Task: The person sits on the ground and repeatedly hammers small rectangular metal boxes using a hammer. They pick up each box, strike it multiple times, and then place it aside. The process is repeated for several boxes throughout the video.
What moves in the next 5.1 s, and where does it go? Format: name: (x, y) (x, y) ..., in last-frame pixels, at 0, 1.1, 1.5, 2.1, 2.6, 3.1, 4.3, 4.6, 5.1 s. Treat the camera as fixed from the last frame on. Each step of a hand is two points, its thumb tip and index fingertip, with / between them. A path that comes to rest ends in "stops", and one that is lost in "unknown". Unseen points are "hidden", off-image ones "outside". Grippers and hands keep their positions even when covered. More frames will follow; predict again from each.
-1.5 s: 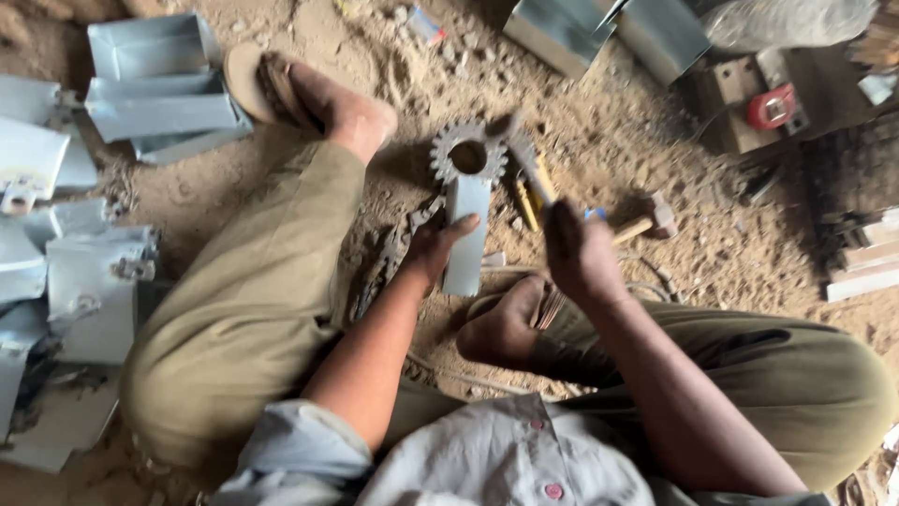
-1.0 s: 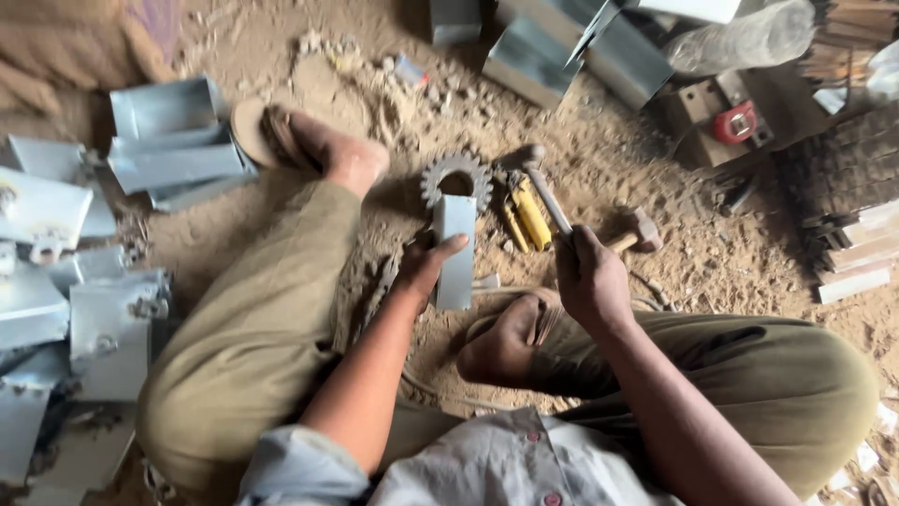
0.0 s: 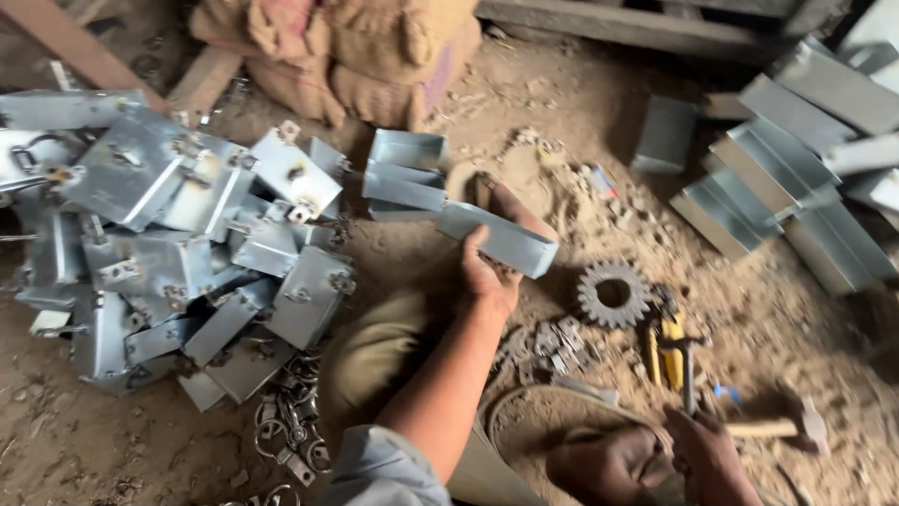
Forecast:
ball-peen hammer: (687, 377) (682, 421) (660, 412) (665, 416) (663, 413) (668, 410) (650, 403) stops
open rectangular metal box: (497, 239) (439, 205) (439, 205) (419, 197) (415, 201) (415, 195) (403, 205) stops
open rectangular metal box: (723, 215) (723, 215) (723, 215) (723, 215) (723, 215) (723, 215) (723, 215) (746, 222) (696, 266)
left hand: (477, 227)/(497, 219) (546, 283)/(537, 256) (497, 235)/(490, 222) (413, 220)/(420, 193) (414, 218)/(414, 207) (402, 215)/(408, 211) (719, 228)/(747, 214) (725, 240)/(727, 238) (702, 244)/(690, 251)
right hand: (670, 410)/(673, 425) (669, 451)/(686, 422) (644, 448)/(662, 420) (643, 449)/(671, 428) (644, 445)/(675, 428) (650, 441)/(681, 426) (643, 437)/(663, 428) (634, 440)/(664, 430) (644, 437)/(661, 428)

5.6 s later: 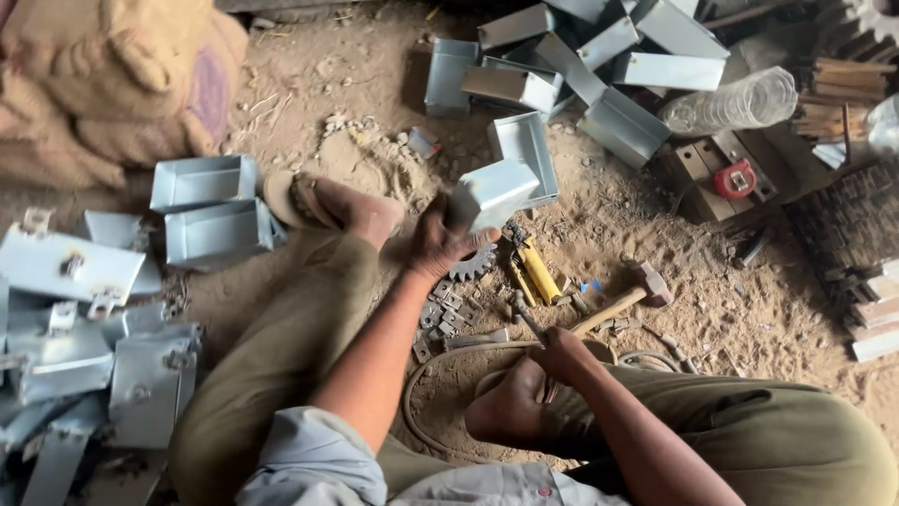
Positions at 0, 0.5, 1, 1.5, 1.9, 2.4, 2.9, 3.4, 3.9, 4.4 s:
ball-peen hammer: (532, 325) (516, 294) (492, 294) (492, 276) (480, 271) (469, 257) (809, 303) (636, 225) (587, 238) (502, 267)
open rectangular metal box: (493, 195) (479, 244) (489, 248) (493, 237) (494, 244) (484, 245) (476, 236) (471, 245) (471, 252) (461, 295)
left hand: (490, 235)/(470, 190) (476, 281)/(458, 247) (475, 273)/(461, 243) (481, 281)/(459, 246) (478, 283)/(469, 253) (475, 282)/(458, 249) (470, 279)/(455, 249) (466, 283)/(454, 252) (464, 287)/(466, 258) (428, 270)/(480, 281)
right hand: (531, 349)/(548, 348) (541, 343)/(538, 323) (513, 331)/(513, 319) (521, 318)/(521, 318) (502, 307)/(498, 300) (501, 294)/(506, 286) (638, 293)/(638, 283) (603, 283)/(599, 274) (577, 282)/(577, 274) (481, 316)/(489, 318)

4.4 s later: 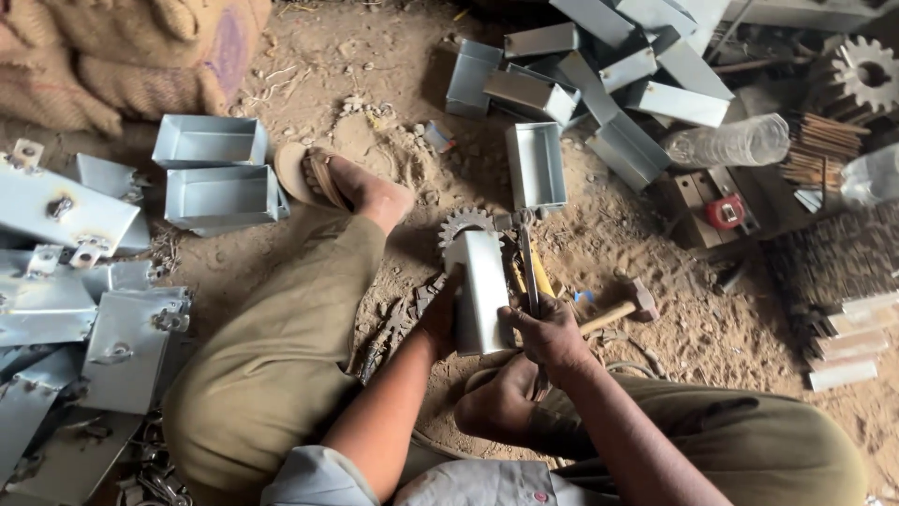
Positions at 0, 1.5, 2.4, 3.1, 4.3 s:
ball-peen hammer: (530, 267) (566, 243) (543, 269) (743, 338) (720, 227)
open rectangular metal box: (479, 291) (474, 295) (521, 307) (491, 234) (466, 240)
left hand: (455, 262)/(495, 282) (480, 282)/(481, 285) (496, 334)/(514, 274) (484, 265)/(466, 237) (469, 254)/(474, 220)
right hand: (505, 312)/(510, 315) (565, 288)/(567, 294) (540, 323)/(548, 330) (620, 314)/(617, 298) (666, 276)/(662, 265)

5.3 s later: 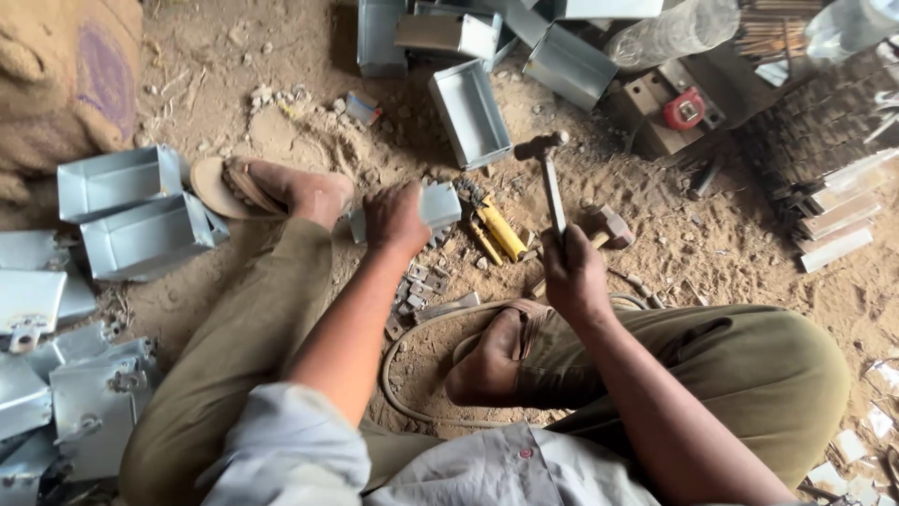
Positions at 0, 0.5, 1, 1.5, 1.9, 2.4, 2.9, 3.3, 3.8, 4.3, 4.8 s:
ball-peen hammer: (552, 194) (544, 181) (492, 201) (503, 203) (476, 240) (454, 286) (574, 156) (452, 177) (497, 199) (515, 238) (496, 238)
open rectangular metal box: (410, 212) (402, 204) (398, 203) (401, 198) (429, 244) (426, 272) (429, 267) (423, 266) (423, 262) (418, 256) (400, 244)
left hand: (425, 228)/(419, 192) (409, 237)/(389, 204) (402, 241)/(383, 210) (403, 238)/(389, 205) (399, 261)/(417, 244) (387, 254)/(426, 233) (418, 254)/(428, 255) (410, 251)/(423, 254) (411, 246)/(424, 250) (367, 229)/(411, 232) (337, 226)/(396, 212)
right hand: (548, 240)/(547, 250) (554, 244)/(552, 245) (508, 243)/(512, 246) (521, 243)/(523, 252) (497, 283)/(500, 289) (471, 326)/(478, 331) (517, 233)/(509, 226) (473, 234)/(476, 233) (490, 234)/(491, 233) (516, 276)/(522, 287) (507, 277)/(514, 281)

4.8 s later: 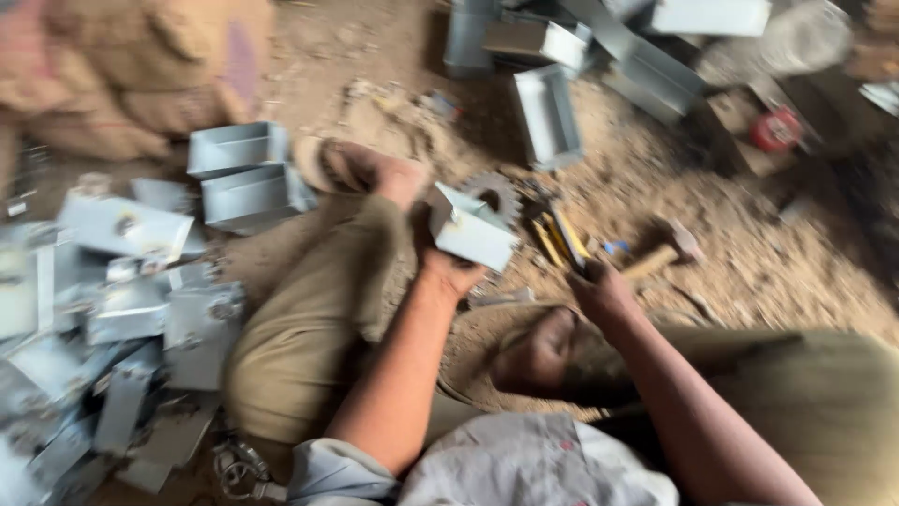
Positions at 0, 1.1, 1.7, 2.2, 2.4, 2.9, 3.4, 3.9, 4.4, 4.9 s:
ball-peen hammer: (565, 236) (559, 237) (562, 239) (597, 227) (612, 226) (629, 230) (623, 198) (639, 219) (598, 231) (549, 227)
open rectangular metal box: (472, 228) (265, 259) (277, 246) stops
open rectangular metal box: (548, 117) (548, 117) (548, 117) (548, 117) (548, 117) (546, 149) (488, 210) (485, 209) (481, 213) (492, 208)
left hand: (420, 203)/(473, 197) (244, 236)/(254, 244) (249, 232)/(248, 247) (471, 180)/(489, 146) (513, 133)/(537, 122) (538, 136)/(530, 144) (498, 192)/(493, 191) (501, 190)/(496, 183) (516, 238)/(500, 186) (490, 242)/(477, 205)
right hand: (570, 275)/(578, 281) (567, 274)/(574, 281) (566, 278)/(571, 284) (573, 259)/(579, 270) (582, 255)/(590, 267) (594, 254)/(603, 267) (613, 251)/(606, 247) (609, 264)/(608, 262) (598, 281)/(597, 280) (563, 278)/(567, 271)

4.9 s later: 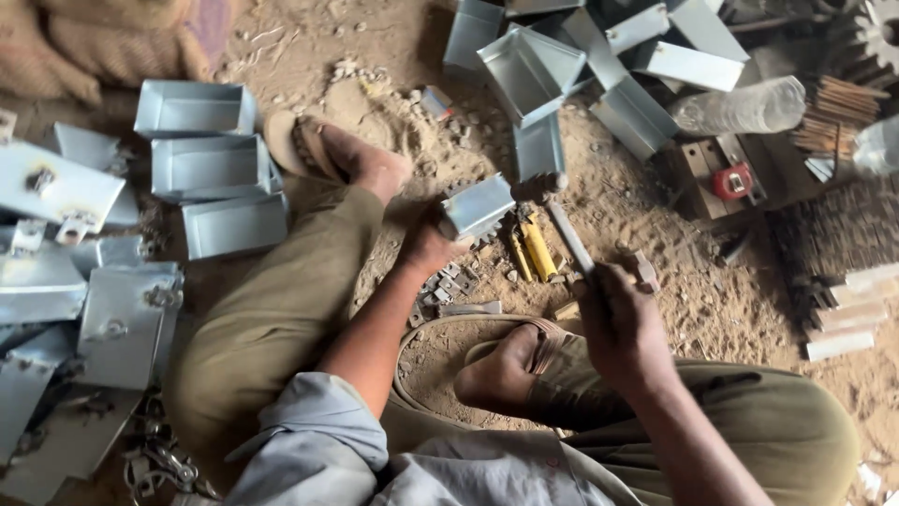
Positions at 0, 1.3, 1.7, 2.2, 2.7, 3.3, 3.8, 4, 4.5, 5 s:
ball-peen hammer: (569, 235) (658, 218) (603, 203) (558, 245) (499, 289) (658, 172) (547, 188) (574, 231) (511, 240) (579, 244)
open rectangular metal box: (476, 207) (469, 207) (466, 210) (454, 205) (458, 261) (458, 271) (454, 270) (456, 273) (455, 275) (482, 221)
left hand: (473, 241)/(464, 201) (460, 238)/(456, 210) (457, 240)/(453, 208) (451, 244)/(441, 202) (433, 231)/(464, 227) (465, 252)/(464, 252) (463, 248)/(462, 249) (463, 251)/(463, 251) (466, 252)/(462, 250) (508, 263)/(472, 188)
right hand: (579, 286)/(581, 279) (605, 262)/(600, 254) (596, 260)/(594, 261) (567, 286)/(565, 286) (512, 323)/(517, 328) (618, 245)/(615, 238) (548, 246)/(553, 229) (534, 252)/(526, 251) (522, 266)/(522, 264) (563, 288)/(553, 288)

